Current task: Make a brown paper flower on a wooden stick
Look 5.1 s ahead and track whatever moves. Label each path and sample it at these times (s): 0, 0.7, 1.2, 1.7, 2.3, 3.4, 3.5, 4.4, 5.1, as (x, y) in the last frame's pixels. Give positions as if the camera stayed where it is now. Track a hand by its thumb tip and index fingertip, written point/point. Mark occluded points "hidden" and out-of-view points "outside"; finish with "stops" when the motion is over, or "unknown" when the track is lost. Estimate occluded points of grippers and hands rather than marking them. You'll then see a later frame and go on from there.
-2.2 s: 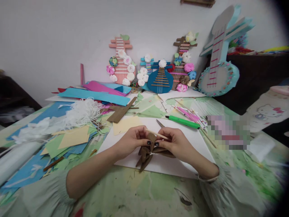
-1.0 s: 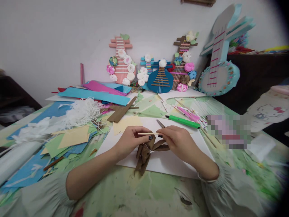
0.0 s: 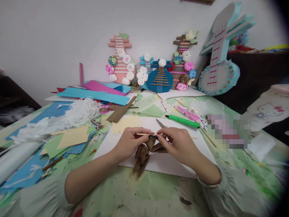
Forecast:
brown paper flower: (148, 152) (149, 151) (149, 151) (149, 149) (147, 146) (148, 145) (148, 145) (151, 137) (150, 137)
thin wooden stick: (164, 136) (162, 136) (162, 137) (163, 135) (164, 133) (167, 134) (167, 134) (168, 133) (168, 130)
left hand: (152, 136)/(155, 135) (152, 139)/(156, 137) (153, 143)/(158, 139) (152, 137)/(158, 137) (148, 135)/(154, 134) (150, 140)/(154, 138) (150, 141)/(154, 139) (149, 139)/(154, 133) (150, 137)/(149, 127)
right hand: (158, 136)/(157, 137) (158, 137)/(161, 140) (157, 137)/(161, 140) (158, 137)/(161, 137) (160, 134)/(166, 137) (156, 137)/(165, 137) (156, 137)/(165, 136) (156, 133)/(167, 135) (159, 132)/(170, 133)

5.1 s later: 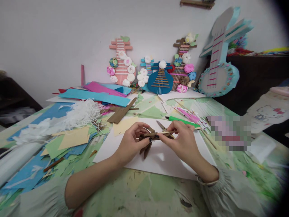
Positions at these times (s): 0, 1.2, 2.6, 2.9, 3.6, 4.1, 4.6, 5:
thin wooden stick: (168, 132) (167, 136) (166, 139) (168, 139) (169, 138) (166, 136) (167, 137) (167, 138)
left hand: (150, 139)/(149, 128) (149, 136)/(149, 134) (151, 139)/(150, 136) (150, 138)/(155, 136) (147, 137)/(147, 139) (144, 138)/(147, 139) (144, 137)/(146, 138) (146, 139)/(148, 140)
right hand: (159, 133)/(170, 134) (157, 135)/(164, 137) (155, 137)/(169, 143) (155, 137)/(167, 142) (152, 137)/(164, 141) (148, 136)/(158, 141) (151, 138)/(160, 143) (152, 139)/(161, 144)

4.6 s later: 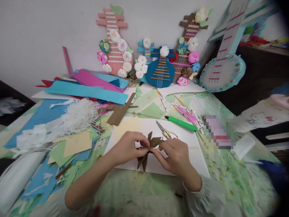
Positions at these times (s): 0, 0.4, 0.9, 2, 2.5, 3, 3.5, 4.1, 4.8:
brown paper flower: (148, 149) (148, 151) (145, 146) (142, 148) (143, 145) (145, 139) (147, 141) stops
thin wooden stick: (168, 149) (168, 149) (162, 148) (162, 146) (165, 148) (150, 115) (151, 117) (153, 120) (156, 121)
left hand: (147, 150)/(149, 151) (148, 150)/(151, 151) (143, 145)/(145, 145) (141, 147)/(143, 149) (140, 148)/(140, 151) (144, 138)/(144, 135) (147, 144)/(144, 140) (148, 146)/(145, 142) (148, 147)/(145, 143)
right hand: (153, 149)/(161, 152) (154, 150)/(162, 153) (155, 148)/(148, 146) (148, 148)/(151, 149) (147, 150)/(150, 150) (149, 145)/(148, 140) (153, 145)/(149, 144) (153, 147)/(149, 145) (154, 148)/(149, 146)

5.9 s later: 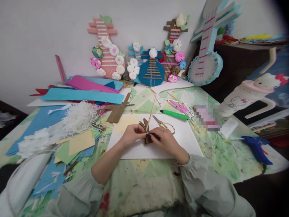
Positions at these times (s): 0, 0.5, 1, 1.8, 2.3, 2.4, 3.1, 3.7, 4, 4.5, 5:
brown paper flower: (147, 133) (148, 133) (148, 133) (149, 134) (151, 131) (151, 130) (150, 127) (150, 127) (149, 127) (149, 127) (142, 137)
thin wooden stick: (152, 113) (153, 112) (154, 113) (158, 116) (170, 123) (171, 123) (171, 126) (171, 126) (171, 126) (173, 124) (169, 122)
left hand: (148, 136)/(144, 133) (148, 135)/(145, 133) (148, 135)/(145, 134) (149, 136)/(147, 135) (149, 134)/(150, 135) (149, 133)/(150, 135) (150, 131)/(150, 131) (149, 131)/(149, 132) (149, 131)/(149, 133) (152, 131)/(150, 131) (140, 121)/(140, 122)
right hand: (152, 135)/(148, 135) (152, 135)/(149, 135) (151, 135)/(149, 136) (154, 130)/(154, 124) (160, 127)/(157, 129) (160, 127)/(157, 129) (162, 128)/(159, 128) (161, 128)/(158, 128) (161, 129)/(158, 128) (162, 127)/(159, 127) (166, 122)/(165, 122)

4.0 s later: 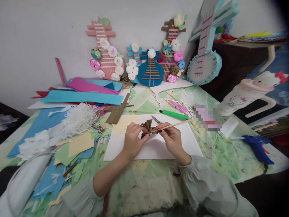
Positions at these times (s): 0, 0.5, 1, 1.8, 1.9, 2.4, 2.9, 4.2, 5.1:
brown paper flower: (148, 128) (148, 127) (141, 138) (146, 149) (146, 150) (143, 148) (147, 143) stops
thin wooden stick: (169, 127) (171, 124) (167, 122) (151, 123) (151, 124) (148, 130) (150, 130) (151, 125) (184, 111)
left hand: (148, 132)/(148, 133) (150, 131)/(149, 131) (139, 122)/(139, 123) (148, 136)/(148, 133) (148, 137)/(149, 135) (147, 134)/(146, 132) (146, 127)/(144, 126) (150, 134)/(150, 132) (149, 134)/(146, 133)
right hand: (159, 129)/(156, 129) (160, 127)/(157, 127) (165, 123)/(163, 122) (153, 134)/(150, 132) (152, 135)/(150, 134) (148, 141)/(150, 138) (149, 138)/(146, 138) (151, 136)/(151, 135) (177, 118)/(170, 120)

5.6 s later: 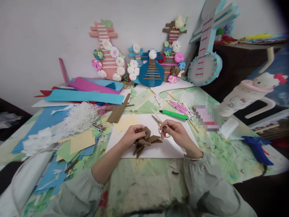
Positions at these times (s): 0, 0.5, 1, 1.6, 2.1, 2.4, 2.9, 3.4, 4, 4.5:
thin wooden stick: (159, 119) (153, 131) (160, 133) stops
left hand: (148, 133)/(148, 133) (148, 135)/(151, 132) (149, 133)/(151, 133) (149, 133)/(151, 132) (150, 134)/(153, 132) (150, 135)/(153, 132) (151, 134)/(153, 134) (150, 136)/(152, 138) (151, 137)/(153, 134) (148, 134)/(152, 132)
right hand: (164, 126)/(161, 131) (161, 134)/(150, 127) (162, 136)/(146, 129) (156, 131)/(154, 133) (155, 131)/(158, 135) (155, 132)/(159, 135) (154, 132)/(158, 137) (153, 132)/(159, 138) (152, 133)/(159, 134) (154, 131)/(159, 135)

